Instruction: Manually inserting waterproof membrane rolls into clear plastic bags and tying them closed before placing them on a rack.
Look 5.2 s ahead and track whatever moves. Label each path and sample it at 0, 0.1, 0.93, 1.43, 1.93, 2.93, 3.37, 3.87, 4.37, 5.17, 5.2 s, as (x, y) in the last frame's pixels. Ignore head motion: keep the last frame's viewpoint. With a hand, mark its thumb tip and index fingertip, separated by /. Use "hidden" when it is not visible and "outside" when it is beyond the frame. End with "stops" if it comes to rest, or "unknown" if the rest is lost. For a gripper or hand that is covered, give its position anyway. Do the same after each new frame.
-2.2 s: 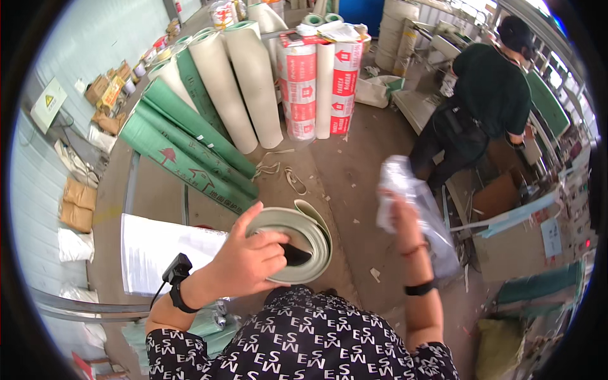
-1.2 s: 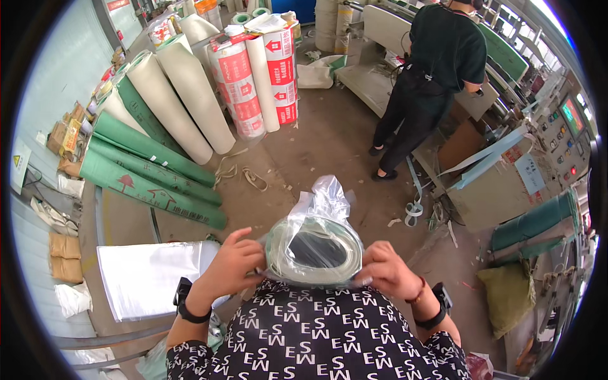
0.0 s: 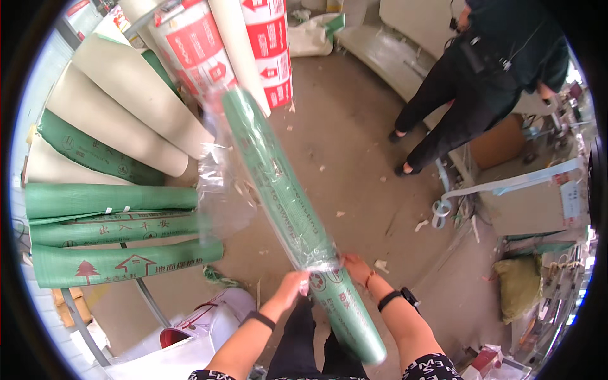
green waterproof membrane roll: (299, 223) (322, 264) (449, 375) hidden outside hidden hidden hidden hidden hidden hidden
clear plastic bag: (261, 176) (280, 197) outside hidden hidden hidden hidden hidden hidden hidden hidden
left hand: (307, 274)/(306, 283) (317, 294)/(316, 300) outside unknown
right hand: (341, 263)/(340, 259) (356, 282)/(355, 282) (464, 366)/(457, 360) unknown

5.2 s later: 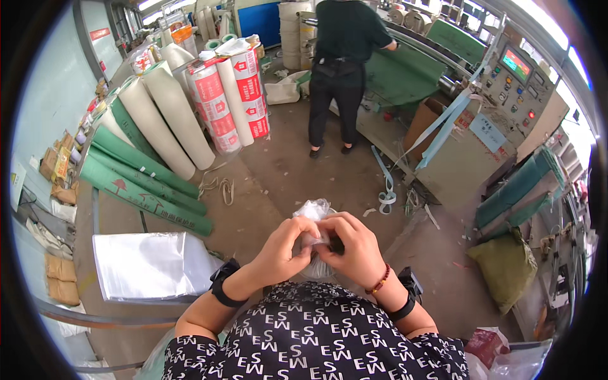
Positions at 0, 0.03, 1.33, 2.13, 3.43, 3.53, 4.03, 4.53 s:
green waterproof membrane roll: (316, 261) (318, 260) (306, 264) (306, 258) (278, 298) (277, 304) (321, 309) outside
clear plastic bag: (314, 242) (316, 241) (306, 259) (306, 256) (284, 293) (281, 300) (321, 309) outside
left hand: (311, 249)/(313, 234) (312, 249)/(315, 234) (294, 242)/(291, 229) (297, 246)/(296, 237) (240, 286)/(249, 268) (259, 299)/(271, 289) (289, 321)/(296, 299) outside
right hand: (322, 246)/(322, 224) (324, 248)/(324, 226) (314, 255)/(299, 232) (312, 239)/(314, 237) (293, 286)/(302, 285) (286, 280)/(300, 281) (457, 190)/(450, 181) (298, 329)/(292, 328)

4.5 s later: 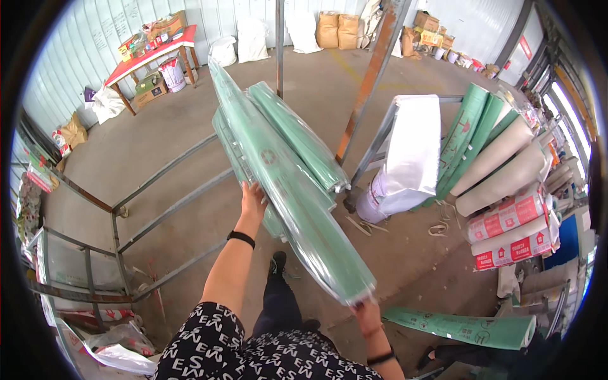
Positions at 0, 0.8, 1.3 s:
green waterproof membrane roll: (290, 195) (256, 186) (249, 196)
clear plastic bag: (290, 195) (256, 186) (249, 196)
left hand: (243, 180)/(261, 179) (251, 186)/(236, 193) (242, 192)/(234, 197)
right hand: (360, 297)/(357, 291) (297, 238)/(293, 241) (307, 203)/(324, 207)

